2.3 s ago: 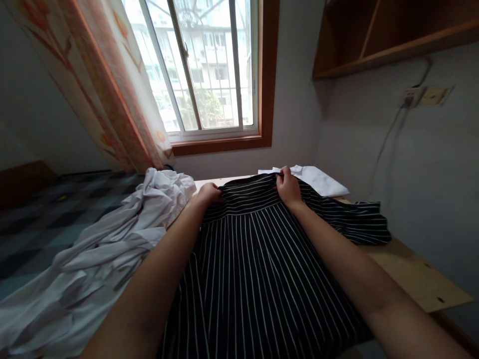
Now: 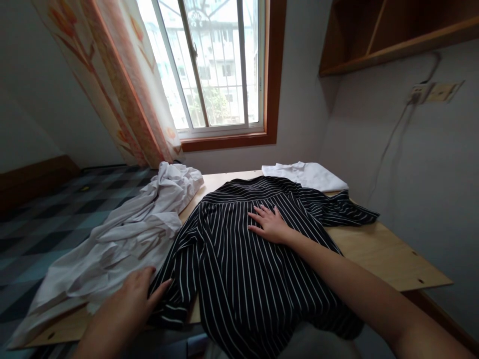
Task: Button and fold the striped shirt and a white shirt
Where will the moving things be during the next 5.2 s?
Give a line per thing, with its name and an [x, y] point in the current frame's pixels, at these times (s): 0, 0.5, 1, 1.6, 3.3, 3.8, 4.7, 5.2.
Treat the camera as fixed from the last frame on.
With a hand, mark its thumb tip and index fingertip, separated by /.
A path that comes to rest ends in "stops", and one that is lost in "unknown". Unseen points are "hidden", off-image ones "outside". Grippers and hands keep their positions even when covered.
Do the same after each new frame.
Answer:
left hand: [166, 280]/[158, 278] [157, 212]/[155, 195] [239, 171]/[239, 160] [227, 246]/[239, 225] unknown
right hand: [247, 227]/[247, 214] [247, 227]/[248, 215] [268, 196]/[262, 196] [274, 214]/[274, 208] [267, 221]/[273, 220] [269, 217]/[271, 217] [268, 210]/[267, 211] [275, 201]/[273, 206]

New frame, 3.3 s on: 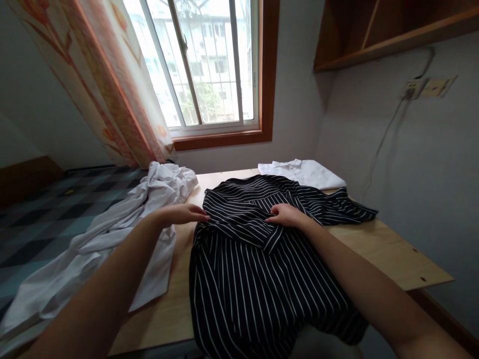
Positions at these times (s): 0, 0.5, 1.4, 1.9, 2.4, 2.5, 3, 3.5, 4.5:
right hand: [266, 221]/[272, 220] [268, 217]/[269, 217] [266, 210]/[266, 211] [274, 200]/[271, 205] [271, 205]/[271, 205] [271, 206]/[271, 205] [264, 225]/[264, 224] [271, 234]/[265, 234] [280, 182]/[279, 179]

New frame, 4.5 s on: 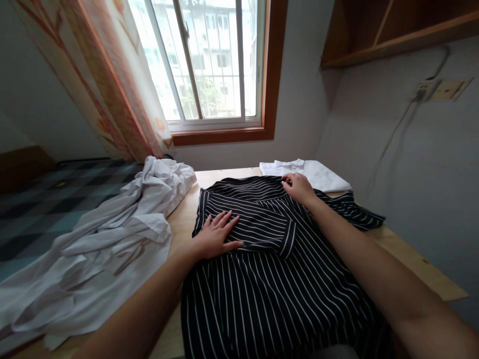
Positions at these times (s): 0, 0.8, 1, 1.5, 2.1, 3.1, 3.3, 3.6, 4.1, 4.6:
black shirt with white stripes: [256, 251] [253, 256] [252, 257] [254, 259] [254, 259] [254, 257] [254, 257] [255, 257] [253, 259] [252, 264]
left hand: [243, 244]/[239, 218] [231, 269]/[234, 225] [230, 275]/[234, 227] [231, 217]/[228, 213] [231, 199]/[227, 191] [228, 216]/[227, 206] [228, 217]/[226, 207] [228, 216]/[226, 207] [228, 216]/[226, 207] [235, 216]/[236, 211]
right hand: [282, 183]/[281, 180] [281, 182]/[284, 182] [284, 183]/[286, 180] [280, 180]/[281, 180] [244, 201]/[246, 193] [285, 187]/[281, 182] [315, 192]/[316, 188] [323, 199]/[328, 197] [304, 177]/[310, 181] [272, 194]/[270, 197]

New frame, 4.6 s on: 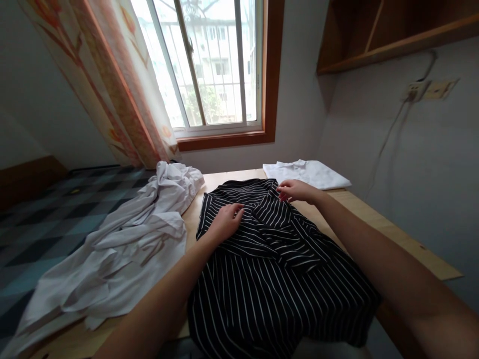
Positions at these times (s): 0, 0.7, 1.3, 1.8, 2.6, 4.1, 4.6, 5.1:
left hand: [244, 212]/[245, 207] [273, 236]/[278, 239] [225, 220]/[231, 219] [243, 232]/[255, 210] [243, 226]/[228, 230] [231, 225]/[224, 229] [228, 226]/[222, 228] [224, 221]/[215, 219]
right hand: [277, 191]/[275, 194] [279, 204]/[282, 204] [288, 198]/[288, 202] [283, 198]/[287, 203] [293, 191]/[289, 192] [277, 184]/[276, 183] [275, 179]/[272, 177] [282, 198]/[292, 201]

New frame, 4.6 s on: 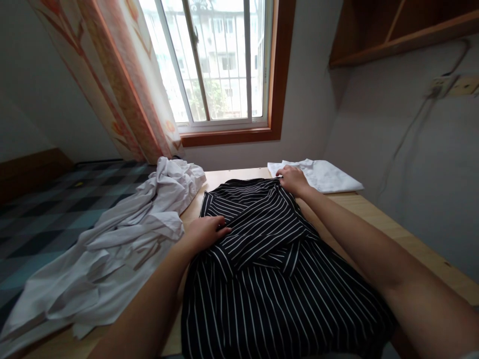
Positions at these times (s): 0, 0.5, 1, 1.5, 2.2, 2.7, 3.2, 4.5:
black shirt with white stripes: [260, 256] [261, 255] [262, 253] [259, 234] [259, 224] stops
left hand: [229, 229]/[223, 230] [225, 223]/[216, 221] [230, 219]/[218, 213] [233, 200]/[223, 194] [243, 209]/[246, 204] [240, 226]/[244, 215] [239, 218]/[242, 208] [210, 208]/[206, 212]
right hand: [281, 179]/[277, 178] [288, 200]/[298, 203] [286, 191]/[288, 190] [282, 176]/[279, 175] [265, 202]/[261, 197] [261, 226]/[255, 212] [263, 219]/[256, 208] [219, 292]/[207, 271]

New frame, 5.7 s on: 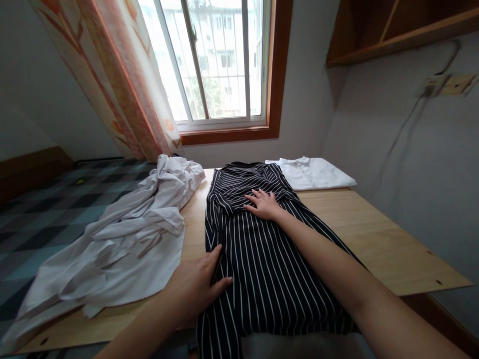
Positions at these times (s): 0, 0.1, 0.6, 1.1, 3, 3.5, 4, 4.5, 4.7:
left hand: [226, 278]/[226, 248] [221, 277]/[226, 247] [196, 280]/[222, 252] [207, 300]/[210, 263] unknown

